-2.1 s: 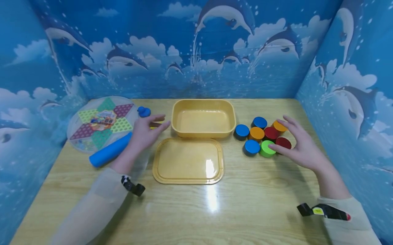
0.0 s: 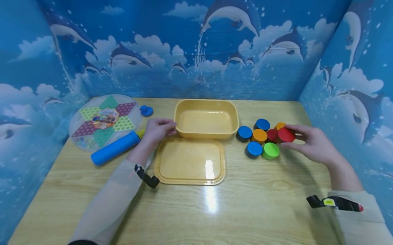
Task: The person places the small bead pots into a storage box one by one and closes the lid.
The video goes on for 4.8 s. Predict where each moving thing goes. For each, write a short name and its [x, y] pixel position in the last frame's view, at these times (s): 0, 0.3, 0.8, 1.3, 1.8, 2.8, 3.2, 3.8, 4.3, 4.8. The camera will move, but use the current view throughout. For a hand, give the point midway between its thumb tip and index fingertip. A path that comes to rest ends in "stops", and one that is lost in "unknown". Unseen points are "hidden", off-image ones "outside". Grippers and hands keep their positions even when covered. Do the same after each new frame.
red bead pot: [286, 135] [275, 131] [260, 125] [247, 120] [234, 115] [209, 110] [200, 110] [192, 112] [189, 115] [189, 115]
right hand: [282, 135] [272, 130] [258, 125] [245, 119] [231, 114] [207, 110] [198, 110] [189, 112] [186, 114] [190, 112]

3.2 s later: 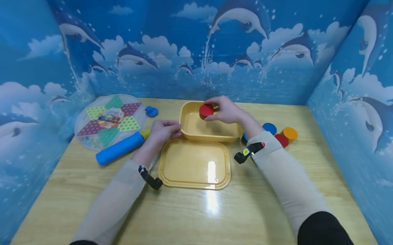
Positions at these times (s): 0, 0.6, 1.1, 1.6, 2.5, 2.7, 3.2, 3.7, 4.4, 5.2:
red bead pot: [206, 112] [197, 114] [194, 116] stops
right hand: [204, 112] [194, 113] [191, 116] [195, 114] [227, 122] [235, 126] [254, 134] [273, 146] [278, 156] [278, 157]

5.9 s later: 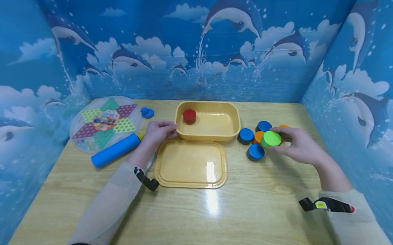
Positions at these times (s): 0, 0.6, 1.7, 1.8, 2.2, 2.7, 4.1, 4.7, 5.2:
green bead pot: [271, 140] [255, 129] [223, 115] [221, 114] [212, 114] [204, 115] stops
right hand: [269, 140] [253, 130] [221, 115] [219, 114] [210, 114] [201, 116] [210, 114] [226, 116] [244, 128]

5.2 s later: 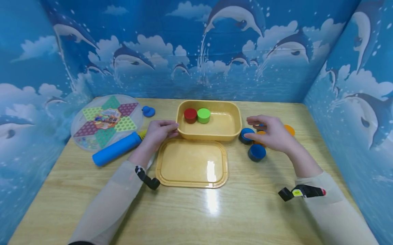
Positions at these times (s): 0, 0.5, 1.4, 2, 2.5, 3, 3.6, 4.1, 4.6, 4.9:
blue bead pot: [257, 152] [257, 152] [257, 153] [260, 144] [250, 125] [235, 114] [221, 112] [216, 114] stops
right hand: [246, 128] [260, 144] [256, 153] [258, 144] [248, 125] [234, 113] [219, 112] [215, 114] [218, 113] [226, 112]

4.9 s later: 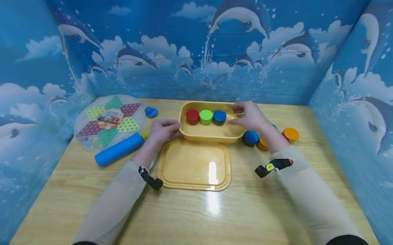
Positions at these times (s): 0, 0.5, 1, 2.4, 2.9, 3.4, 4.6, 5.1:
orange bead pot: [290, 135] [290, 135] [290, 135] [292, 130] [276, 116] [249, 111] [232, 117] [231, 120]
right hand: [229, 114] [247, 119] [276, 129] [290, 128] [274, 114] [248, 110] [230, 117] [229, 120]

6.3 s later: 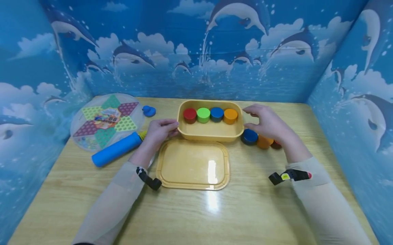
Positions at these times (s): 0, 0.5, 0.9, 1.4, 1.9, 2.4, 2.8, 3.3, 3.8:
red bead pot: [277, 145] [277, 145] [277, 145] [282, 141] [286, 133] [269, 125] [246, 122] [224, 121] [208, 122]
right hand: [243, 118] [263, 125] [275, 132] [277, 138] [283, 131] [267, 124] [244, 121] [222, 121] [206, 121]

